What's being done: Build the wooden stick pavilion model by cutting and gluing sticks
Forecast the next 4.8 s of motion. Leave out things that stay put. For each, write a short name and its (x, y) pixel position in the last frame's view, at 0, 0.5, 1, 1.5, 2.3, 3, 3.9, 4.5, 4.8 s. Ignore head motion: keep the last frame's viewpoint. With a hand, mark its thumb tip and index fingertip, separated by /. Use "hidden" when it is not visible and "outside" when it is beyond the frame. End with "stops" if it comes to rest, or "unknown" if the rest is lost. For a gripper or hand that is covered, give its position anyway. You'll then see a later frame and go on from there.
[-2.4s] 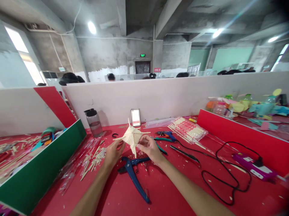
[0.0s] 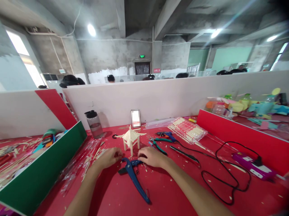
wooden stick pavilion model: (131, 139) (131, 139) (131, 139) (131, 139) (132, 139) (133, 141) (132, 141) (123, 135) (123, 134)
short wooden stick piece: hidden hidden hidden (133, 156) (135, 151) (136, 151) (136, 150) stops
right hand: (139, 159)/(138, 159) (139, 165)/(139, 164) (135, 162)/(134, 160) (135, 157)/(133, 157) (137, 152)/(136, 152) (138, 153)/(139, 153) (138, 151)/(138, 151) stops

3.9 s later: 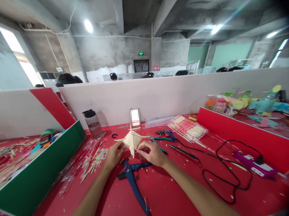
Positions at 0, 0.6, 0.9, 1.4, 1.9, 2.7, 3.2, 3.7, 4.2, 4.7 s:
wooden stick pavilion model: (132, 140) (122, 135) stops
large dark blue cutter: (131, 176) (131, 176) (131, 176) (131, 176) (131, 176) (131, 176) (131, 176) (131, 176) (130, 175) (143, 156)
left hand: (126, 146)/(125, 149) (119, 143)/(119, 142) (121, 144)/(120, 140) (128, 150)/(128, 153) (136, 149)/(137, 150) (134, 147)/(132, 150) (131, 145)/(131, 153) (130, 147)/(129, 154) (128, 147)/(126, 154) (127, 147)/(124, 154)
right hand: (138, 151)/(138, 151) (138, 151)/(137, 150) (138, 149)/(137, 151) (137, 150)/(137, 147) (136, 150)/(140, 147) (154, 145)/(157, 137) (154, 140)/(155, 136) (154, 143)/(156, 138) (128, 196)/(129, 164) (144, 160)/(140, 156)

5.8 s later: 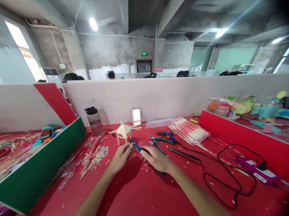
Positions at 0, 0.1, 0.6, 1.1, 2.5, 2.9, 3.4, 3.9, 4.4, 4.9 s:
right hand: (141, 151)/(139, 155) (141, 151)/(140, 156) (142, 150)/(139, 155) (142, 151)/(139, 154) (142, 149)/(137, 150) (142, 149)/(137, 151) (143, 150)/(137, 150) (142, 150)/(136, 149) (142, 150)/(137, 151) (142, 150)/(140, 153)

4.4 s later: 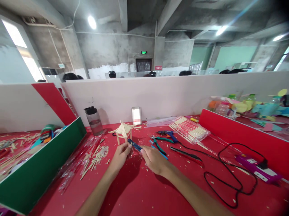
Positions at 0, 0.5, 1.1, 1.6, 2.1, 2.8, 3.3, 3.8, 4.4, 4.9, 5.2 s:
large dark blue cutter: (138, 148) (138, 148) (137, 148) (141, 148) (135, 159) (139, 169) stops
short wooden stick piece: (130, 143) (130, 144) (129, 144) (129, 144) (131, 145) (136, 149) (138, 147) (136, 151) stops
left hand: (134, 145)/(131, 152) (134, 146)/(131, 153) (134, 146)/(131, 153) (132, 145)/(129, 151) (134, 147)/(129, 154) (139, 150)/(136, 157) (136, 149)/(136, 146) (133, 150)/(134, 153) stops
right hand: (142, 150)/(137, 151) (142, 150)/(140, 152) (141, 150)/(143, 155) (144, 149)/(148, 152) (136, 163)/(140, 155) (137, 149)/(136, 150) (138, 148)/(137, 150) (136, 152)/(135, 155) stops

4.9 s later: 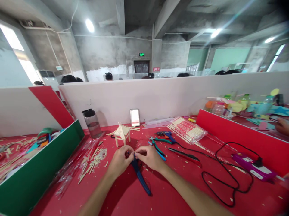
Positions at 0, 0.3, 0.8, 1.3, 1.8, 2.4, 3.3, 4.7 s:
left hand: (133, 153)/(133, 155) (133, 153)/(133, 156) (135, 150)/(133, 154) (136, 150)/(134, 155) (134, 154)/(133, 157) (124, 152)/(122, 158) (127, 146)/(128, 147) (128, 154)/(127, 159)

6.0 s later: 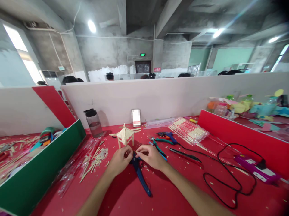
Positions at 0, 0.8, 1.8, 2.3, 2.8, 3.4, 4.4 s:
wooden stick pavilion model: (125, 135) (125, 135) (125, 135) (125, 135) (125, 135) (126, 136) (131, 140)
left hand: (132, 153)/(132, 157) (134, 154)/(135, 157) (135, 152)/(135, 155) (135, 152)/(135, 156) (121, 148)/(116, 155) (122, 143)/(122, 144) (124, 145)/(125, 148)

